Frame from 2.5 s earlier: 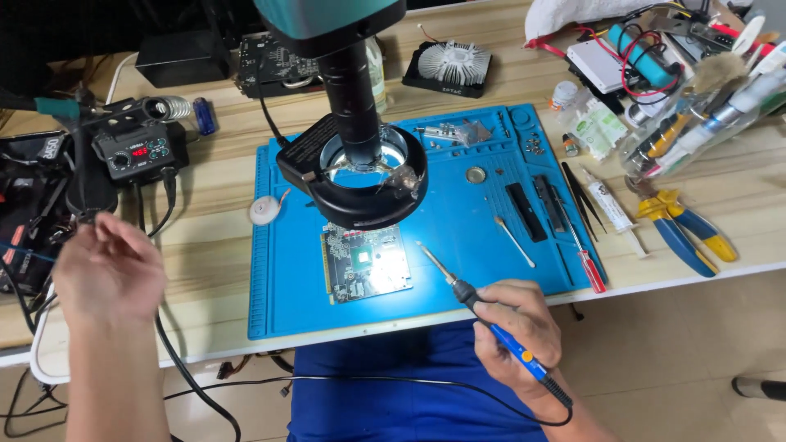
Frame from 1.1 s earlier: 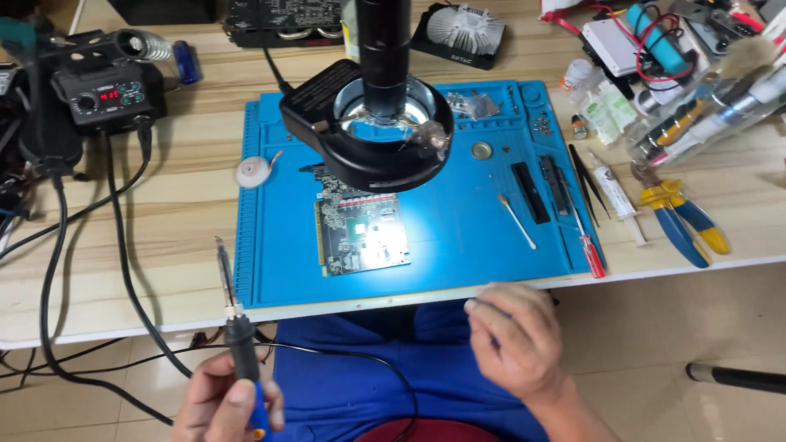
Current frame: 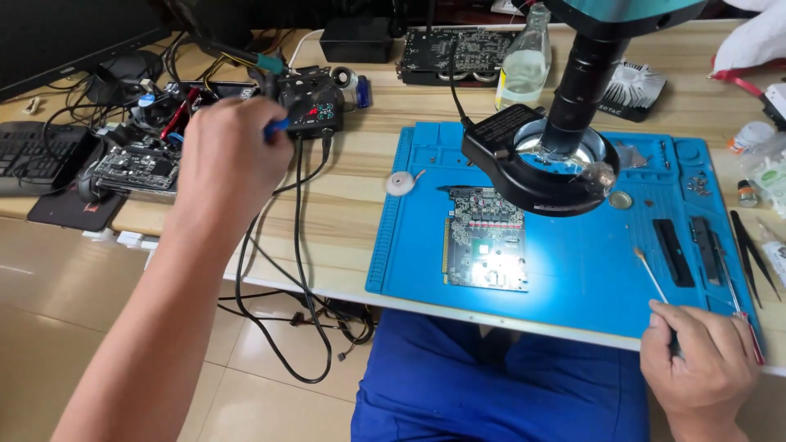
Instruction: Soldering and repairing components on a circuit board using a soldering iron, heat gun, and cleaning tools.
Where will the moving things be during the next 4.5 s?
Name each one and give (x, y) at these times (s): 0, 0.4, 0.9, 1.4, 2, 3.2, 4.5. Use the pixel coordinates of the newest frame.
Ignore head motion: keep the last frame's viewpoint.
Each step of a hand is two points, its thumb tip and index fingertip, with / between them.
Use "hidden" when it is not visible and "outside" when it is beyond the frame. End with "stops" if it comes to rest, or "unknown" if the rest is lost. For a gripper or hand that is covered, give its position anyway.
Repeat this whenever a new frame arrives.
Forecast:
blue-handled soldering iron: (278, 125) (308, 92) (319, 80) (330, 68) hidden (324, 80) (324, 80)
left hand: (271, 133)/(284, 117) (295, 101)/(307, 96) (306, 53)/(298, 56) (292, 51)/(301, 60) (303, 76)/(313, 79) (431, 191)/(445, 177) (420, 192)/(422, 191)
right hand: (662, 311)/(656, 304) (661, 315)/(652, 303) (655, 313)/(646, 302) (657, 312)/(648, 301) (656, 313)/(644, 301) (660, 312)/(646, 301) (660, 333)/(649, 319)

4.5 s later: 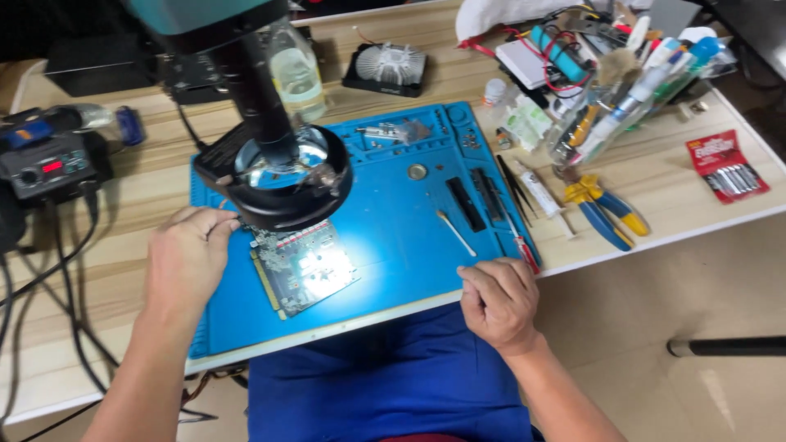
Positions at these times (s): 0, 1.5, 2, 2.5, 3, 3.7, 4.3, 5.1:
graphics card circuit board with green chip: (302, 262) (299, 249) (304, 249) (315, 252) (318, 264) (324, 246) stops
left hand: (233, 220)/(234, 218) (224, 203)/(226, 197) (231, 203)/(237, 197) (249, 210)/(257, 202) (244, 215)/(253, 211) (245, 175)/(234, 177) (218, 193)/(199, 189) (214, 213)/(209, 195)
right hand: (467, 280)/(459, 271) (469, 282)/(459, 272) (468, 281)/(458, 271) (470, 283)/(458, 273) (475, 281)/(465, 271) (465, 247)/(470, 233) (468, 228)/(471, 225) (479, 237)/(473, 235)

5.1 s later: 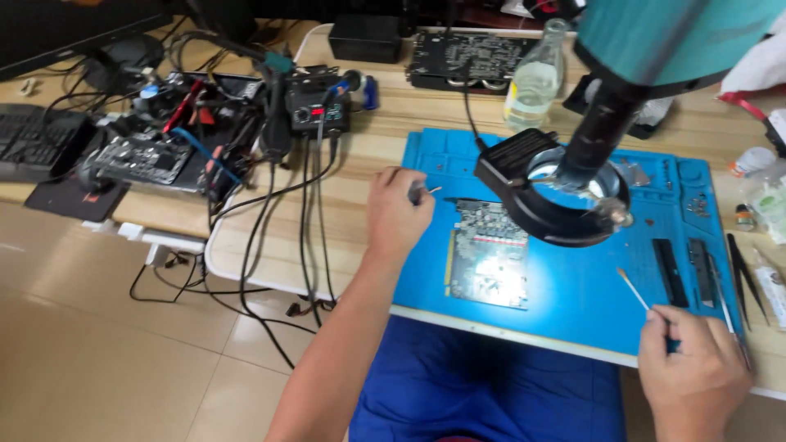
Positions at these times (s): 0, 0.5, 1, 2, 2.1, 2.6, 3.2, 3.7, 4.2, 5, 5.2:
blue-handled soldering iron: (340, 86) (340, 86) (346, 84) (296, 203) (307, 208) (289, 218) (301, 96) (348, 91) (342, 91) (349, 96) (349, 96)
round desoldering wick spool: (415, 193) (421, 193) (421, 193) (421, 193) (421, 193) (421, 193) (421, 193) (421, 193) (421, 193) (400, 192) (391, 204)
left hand: (421, 193)/(423, 177) (364, 118)/(329, 97) (357, 80)/(355, 66) (241, 210)/(252, 204) (250, 219)/(252, 201) (244, 226)/(229, 208) (309, 99)/(309, 91) (355, 89)/(351, 74) (358, 115)/(323, 97) (405, 189)/(403, 190) (399, 193)/(404, 206)
right hand: (666, 315)/(660, 309) (669, 316)/(658, 311) (664, 313)/(655, 310) (664, 312)/(657, 313) (664, 312)/(658, 313) (662, 312)/(659, 310) (662, 316)/(654, 312) (663, 312)/(658, 310) (662, 315)/(652, 313) outside outside

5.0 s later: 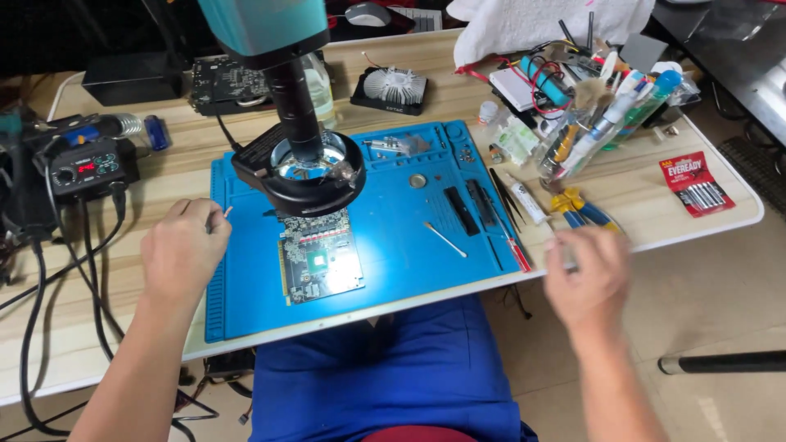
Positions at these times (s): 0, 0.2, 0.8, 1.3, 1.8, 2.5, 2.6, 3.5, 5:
round desoldering wick spool: (212, 221) (197, 236) (211, 265) (304, 318) (313, 338) (321, 346) (319, 350) (314, 354) (238, 220)
yellow and blue cutting pliers: (575, 209) (577, 212) (613, 220) (470, 329) (396, 357) (398, 358) (398, 357) (394, 357) (471, 254)
left hand: (217, 216)/(217, 218) (204, 222)/(216, 234) (197, 240)/(218, 240) (334, 301)/(337, 303) (348, 323)/(335, 297) (358, 333)/(344, 315) (354, 334)/(347, 324) (346, 328)/(353, 330) (252, 214)/(244, 194)
right hand: (551, 242)/(556, 236) (573, 237)/(601, 214) (616, 245)/(629, 236) (462, 365)/(464, 363) (409, 395)/(376, 382) (413, 394)/(392, 390) (414, 391)/(392, 386) (408, 392)/(386, 383) (476, 282)/(476, 276)

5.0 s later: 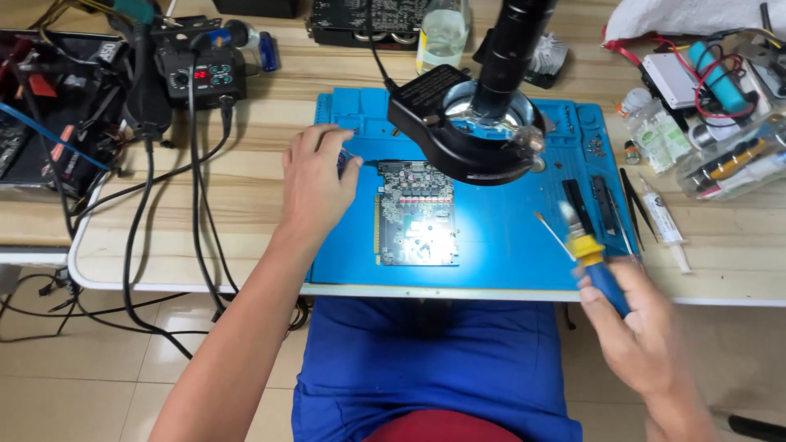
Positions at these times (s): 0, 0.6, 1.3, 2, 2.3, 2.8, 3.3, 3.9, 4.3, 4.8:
yellow and blue cutting pliers: (589, 258) (695, 259) (738, 256) (753, 258) stops
white flux syringe: (662, 219) (662, 219) (662, 219) (653, 206) (701, 215) (574, 257) (542, 256) (510, 253) (511, 263) (510, 268)
left hand: (355, 158)/(352, 134) (341, 159)/(353, 143) (357, 174)/(370, 163) (360, 169)/(359, 168) (359, 165)/(364, 172) (342, 158)/(357, 143) (305, 157)/(324, 136) (367, 172)/(366, 157) (362, 165)/(367, 159) (362, 165)/(368, 160)
right hand: (587, 290)/(586, 283) (686, 286)/(700, 270) (730, 283)/(753, 262) (649, 237)/(658, 226) (698, 242)/(697, 240) (562, 294)/(570, 282) (555, 321)/(537, 278) (557, 285)/(515, 250) (555, 289)/(513, 256) (554, 294)/(512, 262)

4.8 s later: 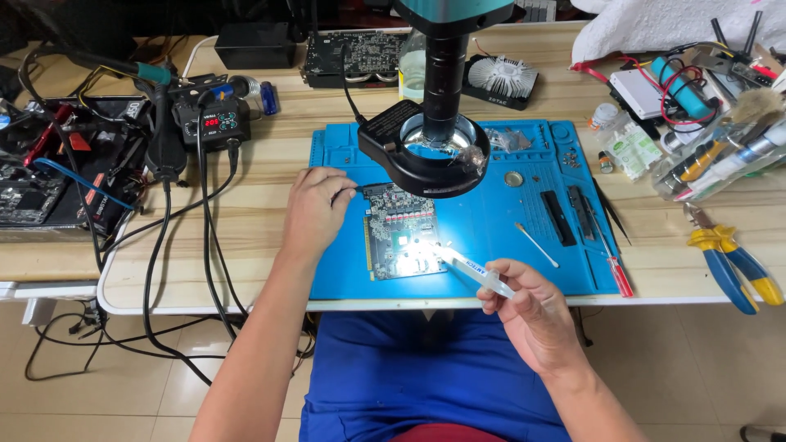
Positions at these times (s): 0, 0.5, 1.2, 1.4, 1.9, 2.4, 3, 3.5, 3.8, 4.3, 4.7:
white flux syringe: (479, 273) (477, 275) (474, 275) (475, 277) (472, 277) (472, 278) (479, 277) (481, 276) (482, 276) (483, 277) (580, 225)
right hand: (522, 294)/(488, 269) (520, 298)/(486, 270) (516, 302)/(484, 272) (512, 300)/(480, 271) (504, 300)/(472, 272) (502, 300)/(470, 272) (510, 299)/(478, 272) (516, 299)/(480, 270) (517, 299)/(481, 271) (521, 301)/(483, 273) (573, 278)/(580, 246)

